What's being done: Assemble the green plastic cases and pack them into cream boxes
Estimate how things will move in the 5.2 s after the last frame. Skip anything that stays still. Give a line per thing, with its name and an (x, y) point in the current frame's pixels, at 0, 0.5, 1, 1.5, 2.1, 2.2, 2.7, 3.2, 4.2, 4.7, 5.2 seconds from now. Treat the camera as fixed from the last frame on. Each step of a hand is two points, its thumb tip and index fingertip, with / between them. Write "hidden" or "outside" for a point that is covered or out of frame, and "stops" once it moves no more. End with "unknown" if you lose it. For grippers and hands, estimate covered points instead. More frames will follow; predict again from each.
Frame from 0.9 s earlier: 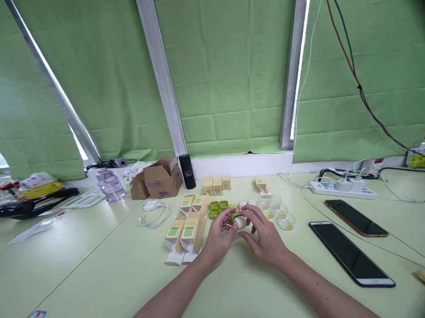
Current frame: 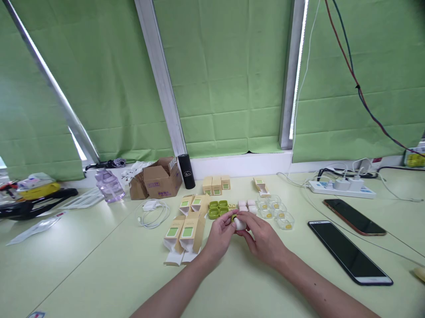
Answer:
green case lid with white insert and yellow loop: (238, 222) (239, 222) (237, 223) (239, 221) (240, 217) (240, 216) (240, 218) (239, 224) (231, 212) (230, 212) (227, 211)
clear plastic case base with yellow sticker: (285, 221) (285, 221) (285, 221) (285, 221) (285, 221) (285, 221) (285, 221) (285, 221) hidden hidden (245, 230)
left hand: (240, 221)/(240, 210) (242, 225)/(242, 210) (244, 225)/(242, 211) (243, 227)/(240, 209) (228, 214)/(231, 208) (224, 212)/(230, 208) (233, 226)/(235, 209) (233, 229)/(241, 218) (229, 212)/(231, 213) stops
right hand: (244, 229)/(235, 218) (244, 228)/(235, 217) (245, 231)/(234, 217) (245, 229)/(236, 214) (243, 222)/(243, 210) (244, 220)/(243, 210) (245, 214)/(243, 214) (243, 215)/(240, 219) (271, 218)/(275, 219) (259, 228)/(252, 229) (260, 230)/(249, 214)

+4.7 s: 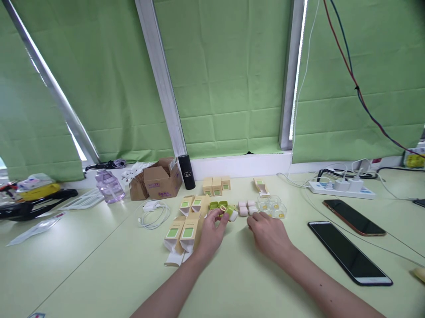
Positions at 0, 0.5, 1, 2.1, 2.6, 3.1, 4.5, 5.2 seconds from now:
green case lid with white insert and yellow loop: (230, 213) (228, 211) (227, 211) (226, 209) (229, 212) (234, 214) (236, 220) (238, 219)
clear plastic case base with yellow sticker: hidden (246, 231) (244, 227) (244, 216) (243, 221) (241, 223) (238, 229) (239, 227)
left hand: (229, 212)/(230, 212) (227, 210)/(229, 211) (226, 210)/(228, 210) (226, 210)/(228, 210) (230, 213)/(231, 212) (236, 217)/(236, 215) (237, 221)/(235, 210) (238, 225)/(234, 212)
right hand: (259, 229)/(253, 230) (260, 230)/(249, 215) (245, 233)/(242, 219) (248, 213)/(246, 209) (247, 227)/(245, 212) (243, 228)/(242, 215) (240, 233)/(240, 214) (243, 225)/(243, 210)

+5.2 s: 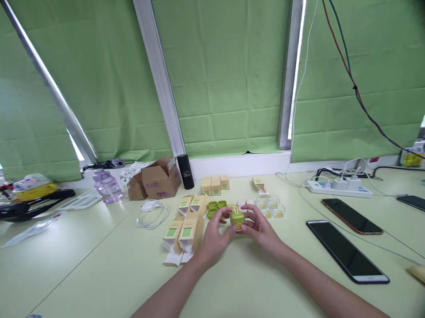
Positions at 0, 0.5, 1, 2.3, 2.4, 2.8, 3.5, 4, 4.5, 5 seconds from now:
green case lid with white insert and yellow loop: (237, 218) (237, 217) (242, 213) (234, 221) (233, 220) (240, 230) (243, 235) stops
clear plastic case base with yellow sticker: (238, 226) (238, 224) (243, 214) (237, 226) (236, 226) (241, 239) (244, 243) stops
cream box with green label: (258, 185) (258, 185) (258, 185) (258, 185) (258, 185) (258, 185) (251, 177) (230, 180) (224, 194) (235, 217)
left hand: (237, 225)/(233, 212) (238, 224)/(233, 212) (236, 224)/(234, 212) (237, 228)/(233, 212) (237, 229)/(235, 214) (243, 242)/(243, 228) (243, 233)/(242, 222) (224, 203)/(227, 200) (226, 202)/(225, 195) (231, 222)/(232, 211)
right hand: (242, 225)/(242, 210) (243, 222)/(241, 212) (250, 215)/(245, 205) (246, 218)/(244, 208) (251, 212)/(248, 207) (261, 194)/(257, 193) (259, 185)/(254, 188) (244, 209)/(231, 197) (252, 227)/(243, 219) (258, 216)/(252, 206)

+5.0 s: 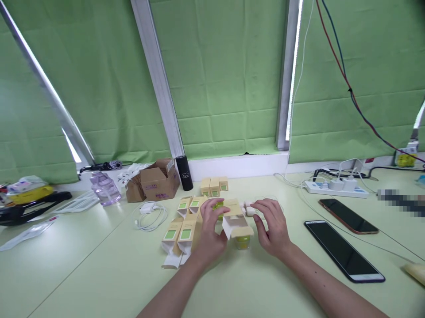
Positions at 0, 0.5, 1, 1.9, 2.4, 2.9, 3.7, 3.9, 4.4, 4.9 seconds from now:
cream box with green label: (234, 219) (237, 222) (224, 209) (231, 210) (235, 210) stops
left hand: (230, 223)/(231, 212) (227, 225)/(233, 220) (228, 220)/(220, 202) (228, 210)/(221, 204) (231, 221)/(226, 202) (232, 219)/(230, 208) (234, 219)/(233, 209) (235, 220)/(234, 209) (241, 238)/(235, 204) (236, 225)/(232, 207)
right hand: (257, 217)/(250, 207) (256, 218)/(249, 208) (254, 218)/(248, 206) (249, 219)/(239, 210) (248, 219)/(242, 207) (245, 223)/(239, 209) (245, 220)/(241, 207) (245, 219)/(241, 208) (247, 214)/(244, 205) (244, 218)/(240, 208)

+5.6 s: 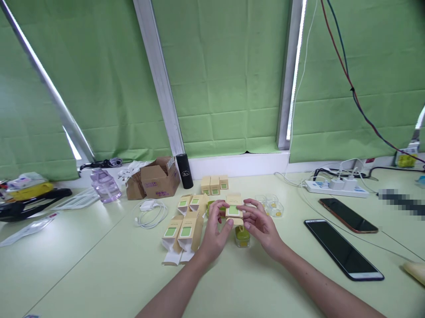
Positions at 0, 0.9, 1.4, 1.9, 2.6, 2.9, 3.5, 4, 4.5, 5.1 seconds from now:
green case lid with white insert and yellow loop: (242, 234) (242, 234) (242, 234) (242, 234) (242, 234) (242, 234) (242, 234) (242, 234) (242, 231) (250, 220)
clear plastic case base with yellow sticker: (242, 243) (242, 243) (242, 243) (242, 243) (242, 243) (242, 243) (242, 243) (242, 243) (242, 240) (250, 228)
cream box with green label: (234, 208) (234, 210) (234, 210) (235, 209) (234, 209) (234, 207) (234, 197) (225, 202) (225, 210) (234, 225)
left hand: (232, 218)/(229, 207) (233, 218)/(230, 208) (235, 220)/(230, 208) (235, 220)/(230, 209) (234, 219)/(230, 210) (232, 219)/(230, 208) (230, 218)/(227, 202) (229, 211)/(224, 210) (224, 215)/(221, 206) (230, 231)/(230, 218)
right hand: (245, 222)/(239, 209) (242, 223)/(238, 209) (243, 221)/(239, 210) (243, 220)/(238, 211) (243, 219)/(237, 213) (243, 220)/(238, 210) (240, 228)/(234, 209) (240, 231)/(233, 212) (244, 240)/(240, 231) (252, 226)/(250, 222)

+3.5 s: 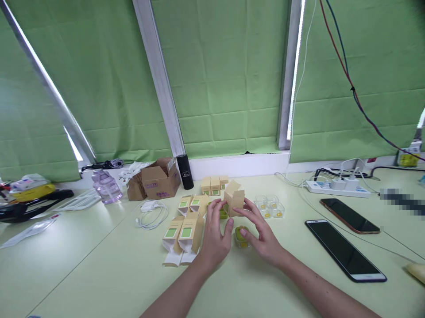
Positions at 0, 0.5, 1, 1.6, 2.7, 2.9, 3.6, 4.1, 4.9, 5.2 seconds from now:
green case lid with white insert and yellow loop: (242, 234) (242, 234) (243, 232) (251, 221) (250, 221) (250, 221) (250, 221) (252, 216) (245, 208) (246, 208)
clear plastic case base with yellow sticker: (242, 243) (242, 243) (243, 241) (251, 229) (250, 229) (250, 229) (250, 229) (251, 224) (241, 212) (241, 212)
cream box with green label: (234, 198) (225, 202) (226, 211) (235, 225) (233, 222) (234, 225) (234, 231) (235, 232) stops
left hand: (231, 219)/(227, 203) (229, 211)/(225, 211) (225, 215)/(221, 207) (230, 232)/(231, 218) (229, 214)/(232, 212) (229, 214)/(233, 214) (224, 221)/(229, 211) (221, 228)/(228, 211) stops
right hand: (240, 228)/(234, 210) (241, 232)/(233, 213) (244, 241)/(240, 232) (253, 227)/(251, 222) (253, 228)/(250, 223) (252, 229)/(249, 221) (254, 228)/(247, 220) (256, 222)/(250, 215) (249, 214)/(244, 202) (250, 213)/(245, 202)

